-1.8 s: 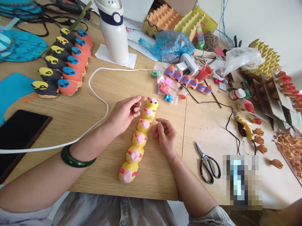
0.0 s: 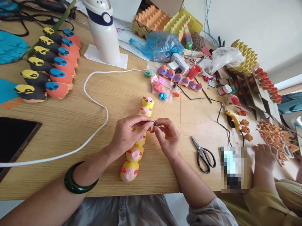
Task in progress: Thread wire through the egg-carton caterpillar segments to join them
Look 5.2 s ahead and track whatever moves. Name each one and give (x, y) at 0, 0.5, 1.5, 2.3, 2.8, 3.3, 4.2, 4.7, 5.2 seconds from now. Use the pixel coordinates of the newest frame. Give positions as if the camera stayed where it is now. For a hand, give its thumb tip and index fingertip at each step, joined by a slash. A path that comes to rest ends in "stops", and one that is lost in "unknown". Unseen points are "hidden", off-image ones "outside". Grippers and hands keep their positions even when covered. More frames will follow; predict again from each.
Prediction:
black clay lump: (154, 123) (153, 122) (153, 122) (148, 116) (146, 117) (141, 118) hidden hidden (147, 115)
left hand: (154, 122)/(154, 122) (157, 122)/(154, 122) (156, 124)/(155, 120) (148, 114)/(149, 111) (148, 115)/(153, 115) (143, 116)/(148, 114) (156, 126)/(158, 123) (154, 125)/(158, 121) (148, 115)/(149, 118)
right hand: (154, 127)/(154, 122) (154, 126)/(154, 122) (154, 126)/(155, 124) (159, 119)/(155, 120) (156, 123)/(155, 120) (157, 120)/(155, 122) (157, 121)/(154, 127) (156, 122)/(153, 127) (160, 118)/(155, 121)

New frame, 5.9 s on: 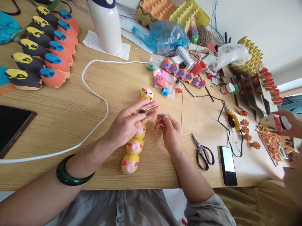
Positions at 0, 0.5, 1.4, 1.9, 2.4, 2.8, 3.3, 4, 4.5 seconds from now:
black clay lump: (143, 112) (147, 114) (148, 108) (147, 107) (145, 107) (144, 107) (142, 114) (139, 124) (138, 120)
left hand: (148, 113)/(154, 99) (158, 116)/(154, 116) (147, 106)/(154, 108) (154, 111)/(150, 112) (152, 110)/(150, 111) (145, 106)/(150, 105) (150, 113)/(153, 113) (156, 119)/(159, 121) (155, 117)/(158, 118)
right hand: (163, 113)/(158, 117) (162, 114)/(156, 117) (162, 113)/(156, 117) (162, 113)/(156, 117) (162, 113)/(156, 117) (163, 113)/(157, 116) (160, 115)/(155, 118) (158, 117)/(151, 126) (159, 117)/(152, 124)

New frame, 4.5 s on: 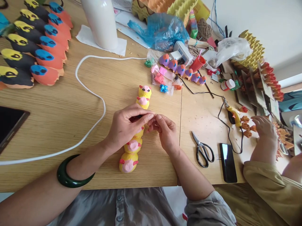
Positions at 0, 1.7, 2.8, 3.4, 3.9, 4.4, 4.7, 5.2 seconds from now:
black clay lump: (135, 118) hidden (135, 119) (130, 113) (136, 120) stops
tiny black clay strip: (155, 116) (162, 113) (155, 115) (158, 115) (156, 116) stops
right hand: (157, 114)/(150, 122) (161, 109)/(158, 120) (156, 114)/(154, 120) (161, 111)/(156, 122) (158, 113)/(153, 124) (158, 113)/(153, 121) (158, 113)/(153, 123) (156, 115)/(155, 119)

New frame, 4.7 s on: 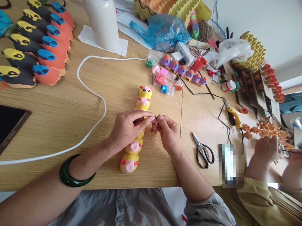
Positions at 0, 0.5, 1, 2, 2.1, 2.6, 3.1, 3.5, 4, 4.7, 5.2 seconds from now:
right hand: (159, 114)/(153, 123) (156, 115)/(155, 120) (158, 115)/(154, 121) (158, 115)/(155, 123) (159, 114)/(154, 121) (156, 118)/(155, 115) (153, 120)/(154, 118) (156, 117)/(156, 118) (156, 117)/(154, 119) (156, 116)/(153, 118) (156, 116)/(154, 120)

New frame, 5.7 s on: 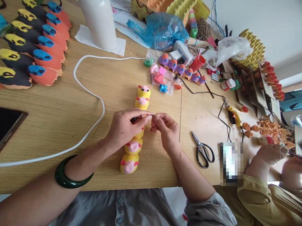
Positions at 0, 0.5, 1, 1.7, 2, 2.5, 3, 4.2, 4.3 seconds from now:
right hand: (154, 115)/(153, 120) (155, 116)/(155, 116) (155, 117)/(155, 113) (159, 119)/(153, 115) (159, 118)/(154, 114) (156, 118)/(154, 117) stops

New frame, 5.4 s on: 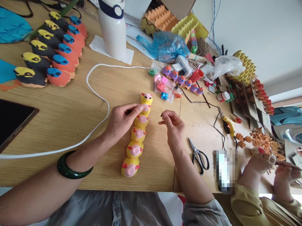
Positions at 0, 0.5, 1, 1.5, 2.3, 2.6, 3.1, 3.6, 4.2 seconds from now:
black clay lump: (128, 112) (132, 98) (137, 99) stops
tiny black clay strip: (162, 115) (151, 97) (146, 97) stops
left hand: (145, 106)/(148, 109) (140, 97)/(145, 91) (144, 101)/(148, 93) (145, 100)/(148, 93) (144, 100)/(149, 93) (144, 99)/(148, 93) (146, 98)/(148, 94) (145, 98)/(148, 93) (144, 98)/(148, 93)
right hand: (162, 113)/(162, 115) (152, 98)/(151, 99) (150, 97)/(148, 98) (149, 97)/(148, 98) (150, 98)/(149, 98) (153, 98)/(150, 97) (157, 100)/(148, 99) stops

